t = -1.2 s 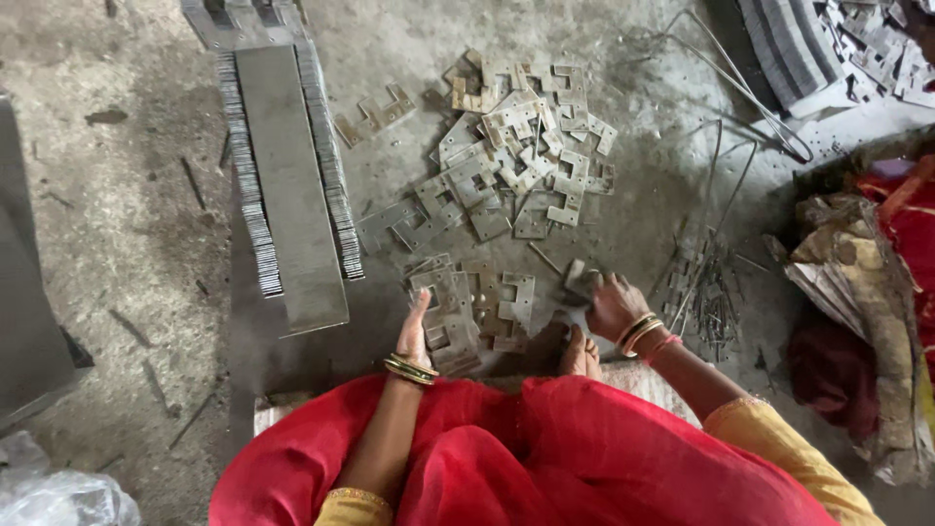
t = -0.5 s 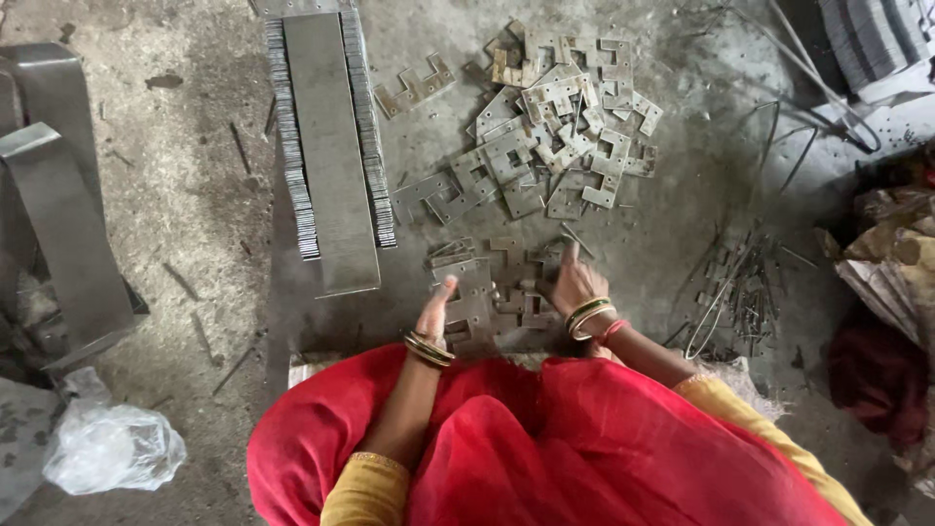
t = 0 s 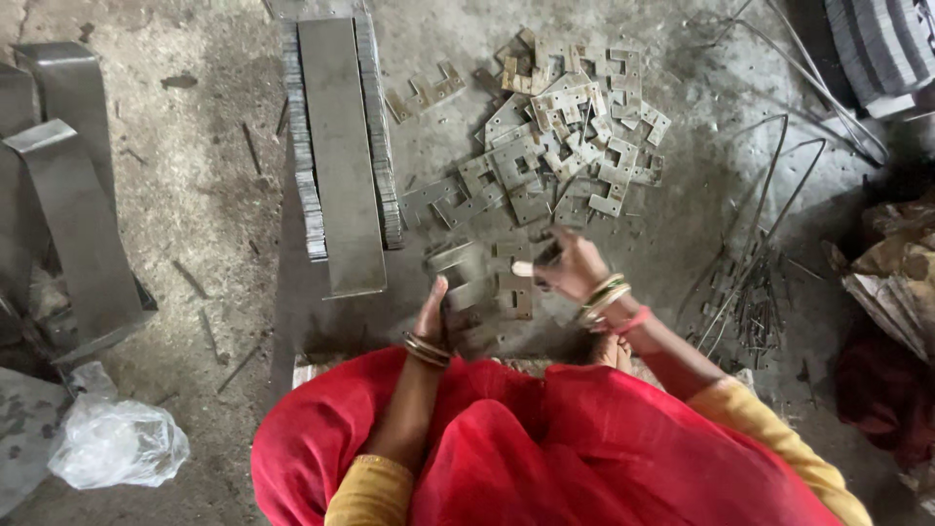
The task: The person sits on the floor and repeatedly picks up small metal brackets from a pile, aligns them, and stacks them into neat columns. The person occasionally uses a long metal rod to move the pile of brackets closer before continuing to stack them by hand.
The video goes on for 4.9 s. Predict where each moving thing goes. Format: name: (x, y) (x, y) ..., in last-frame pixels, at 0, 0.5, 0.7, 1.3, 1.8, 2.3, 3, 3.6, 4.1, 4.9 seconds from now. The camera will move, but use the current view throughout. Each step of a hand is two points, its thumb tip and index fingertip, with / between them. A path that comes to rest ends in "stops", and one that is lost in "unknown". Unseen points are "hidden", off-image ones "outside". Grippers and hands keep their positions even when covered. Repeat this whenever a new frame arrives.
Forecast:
stack of notched metal brackets: (465, 297) (460, 291) (465, 284) (468, 285) (480, 275) (481, 278) (470, 269) hidden hidden (501, 249)
notched grey metal bracket: hidden hidden hidden (562, 101) (579, 175) (564, 188) (515, 214) hidden hidden hidden
left hand: (439, 277)/(468, 276) (437, 268)/(465, 268) (443, 262)/(477, 262) (445, 272)/(464, 268) (472, 271)/(468, 259) (466, 266)/(484, 268) (470, 269)/(470, 250) (537, 268)/(524, 232) (514, 243)/(500, 220) (380, 284)/(346, 274)
right hand: (541, 269)/(540, 241) (598, 274)/(643, 249) (665, 245)/(690, 227) (595, 103)/(568, 76) (590, 183)/(579, 165) (582, 200)/(571, 173) (521, 240)/(512, 212) (474, 316)/(456, 257) (481, 310)/(463, 264) (478, 239)/(490, 204)

